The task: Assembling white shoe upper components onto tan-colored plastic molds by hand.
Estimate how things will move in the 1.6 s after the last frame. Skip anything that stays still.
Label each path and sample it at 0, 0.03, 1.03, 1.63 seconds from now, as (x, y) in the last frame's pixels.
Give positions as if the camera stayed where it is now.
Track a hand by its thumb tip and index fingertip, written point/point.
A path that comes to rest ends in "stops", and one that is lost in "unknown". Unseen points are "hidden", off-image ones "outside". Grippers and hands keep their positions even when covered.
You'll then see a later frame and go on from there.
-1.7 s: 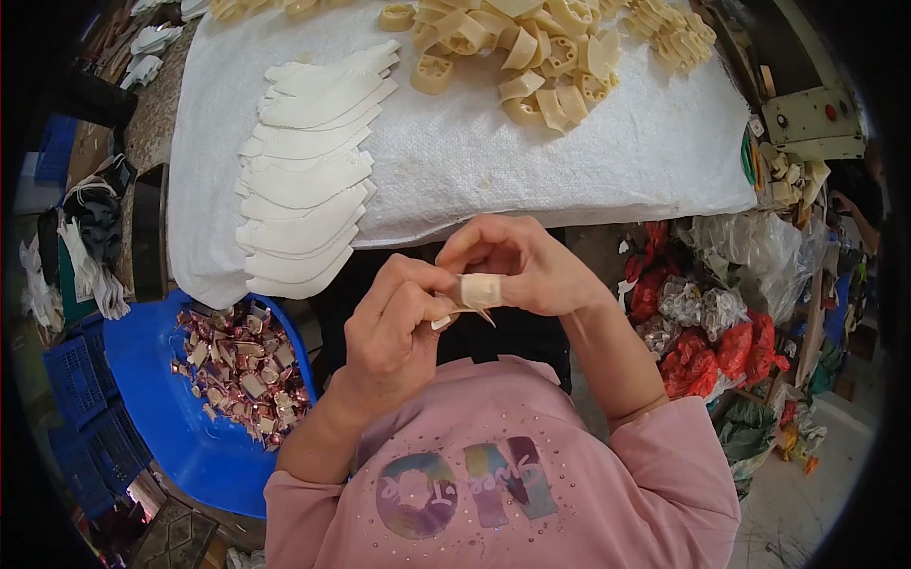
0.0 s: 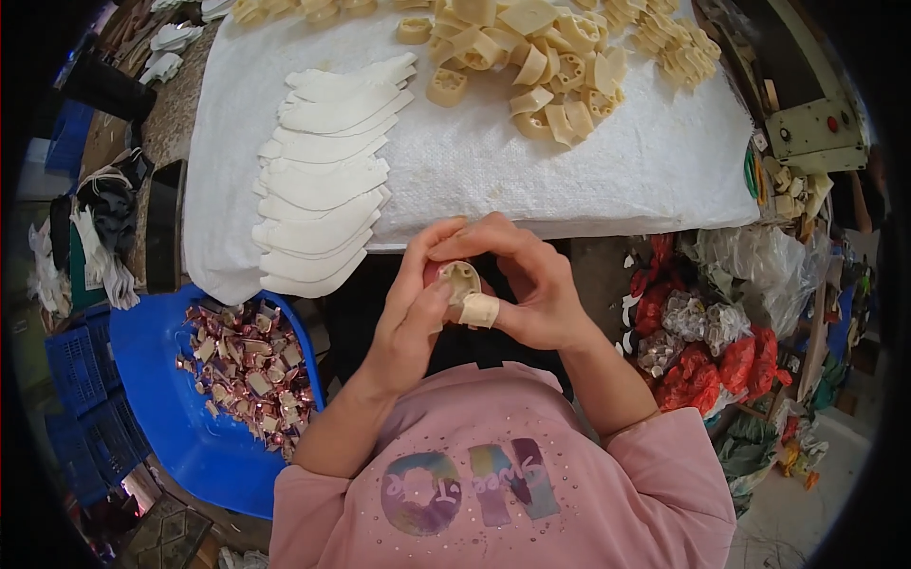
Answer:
tan plastic mold with pink metallic covering: (455, 282) (453, 280) (437, 277) (428, 263)
left hand: (449, 278)/(458, 222) (444, 278)/(453, 223) (411, 263)/(409, 210) (412, 283)/(401, 199)
right hand: (453, 309)/(450, 249) (453, 305)/(450, 248) (458, 274)/(423, 249) (476, 249)/(456, 220)

